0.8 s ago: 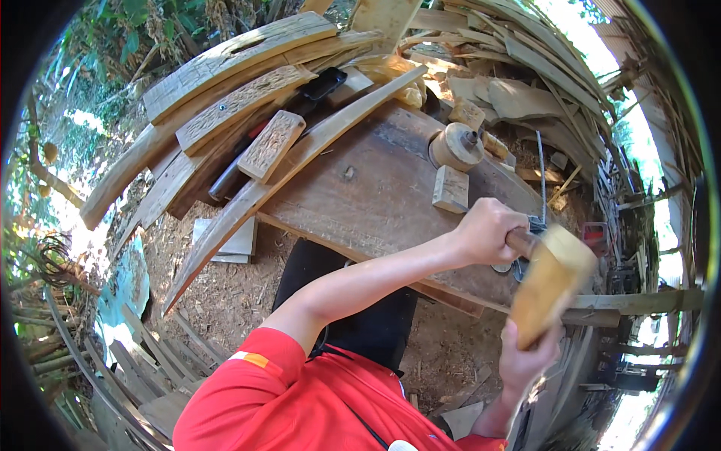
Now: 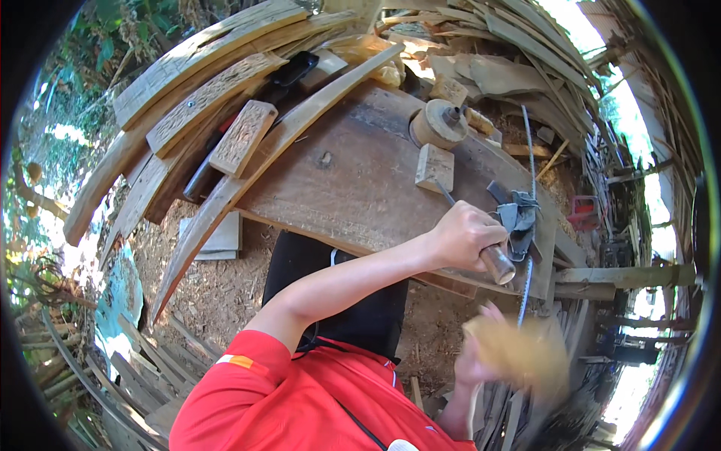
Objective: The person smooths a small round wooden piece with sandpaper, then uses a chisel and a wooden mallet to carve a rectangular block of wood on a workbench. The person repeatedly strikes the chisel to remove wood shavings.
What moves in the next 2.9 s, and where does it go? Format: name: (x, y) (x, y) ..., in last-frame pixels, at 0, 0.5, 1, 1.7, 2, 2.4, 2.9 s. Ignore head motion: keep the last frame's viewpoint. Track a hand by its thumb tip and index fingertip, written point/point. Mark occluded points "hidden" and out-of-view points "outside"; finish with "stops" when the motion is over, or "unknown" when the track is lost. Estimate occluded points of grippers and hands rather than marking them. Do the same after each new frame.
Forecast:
wooden-handled chisel: (491, 256) (479, 263) (471, 267) (463, 258) (464, 276) (482, 261) (497, 246)
yellow wooden mallet block: (518, 352) (494, 386) (489, 397) (479, 311) (483, 305) (525, 328) (517, 288)
left hand: (490, 257)/(491, 244) (486, 268)/(484, 255) (478, 268)/(475, 258) (473, 254)/(469, 246) (475, 273)/(472, 265) (487, 262)/(485, 252) (499, 246)/(497, 238)
right hand: (470, 331)/(500, 315) (449, 337)/(477, 323) (452, 345)/(480, 331) (444, 325)/(473, 315) (449, 322)/(477, 312) (509, 348)/(504, 309) (509, 339)/(500, 295)

